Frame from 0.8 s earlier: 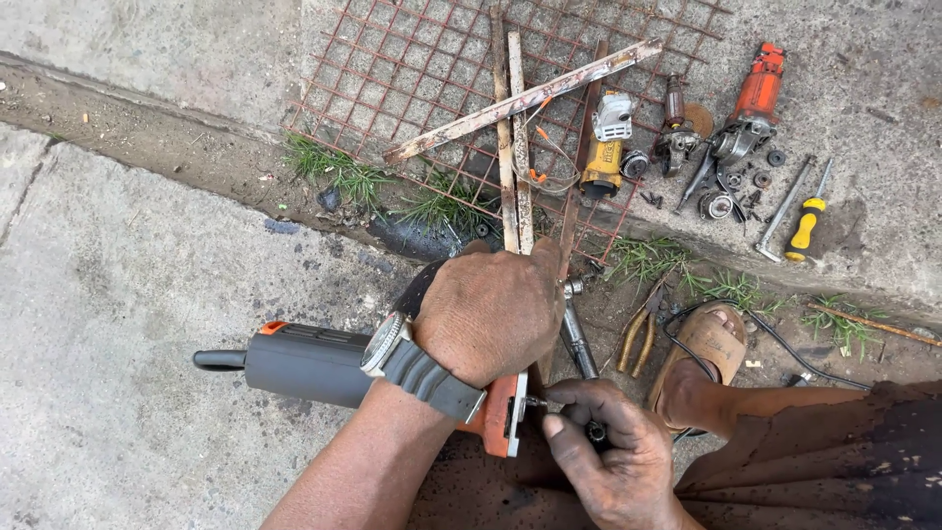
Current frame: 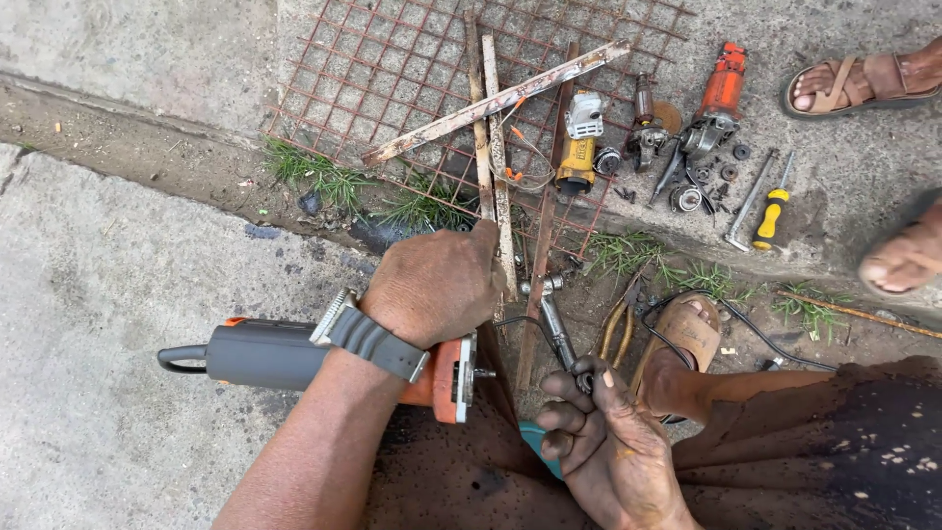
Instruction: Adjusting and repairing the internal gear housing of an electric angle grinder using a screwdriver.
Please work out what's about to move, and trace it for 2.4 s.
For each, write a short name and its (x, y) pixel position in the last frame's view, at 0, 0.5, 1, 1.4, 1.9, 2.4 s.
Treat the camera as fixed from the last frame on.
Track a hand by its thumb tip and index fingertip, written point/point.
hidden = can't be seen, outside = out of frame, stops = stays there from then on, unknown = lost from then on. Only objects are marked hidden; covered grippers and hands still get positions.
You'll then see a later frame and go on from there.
small dark metal socket: (584, 383) (533, 461) (521, 463) (523, 465) (528, 413) (531, 414)
left hand: (493, 267)/(479, 250) (499, 267)/(485, 246) (505, 277)/(493, 234) (523, 280)/(497, 245) (516, 266)/(497, 256) (514, 261)/(498, 255)
right hand: (608, 384)/(582, 370) (508, 455)/(506, 397) (496, 452)/(495, 389) (499, 451)/(499, 387) (499, 397)/(501, 379) (500, 389)/(505, 387)

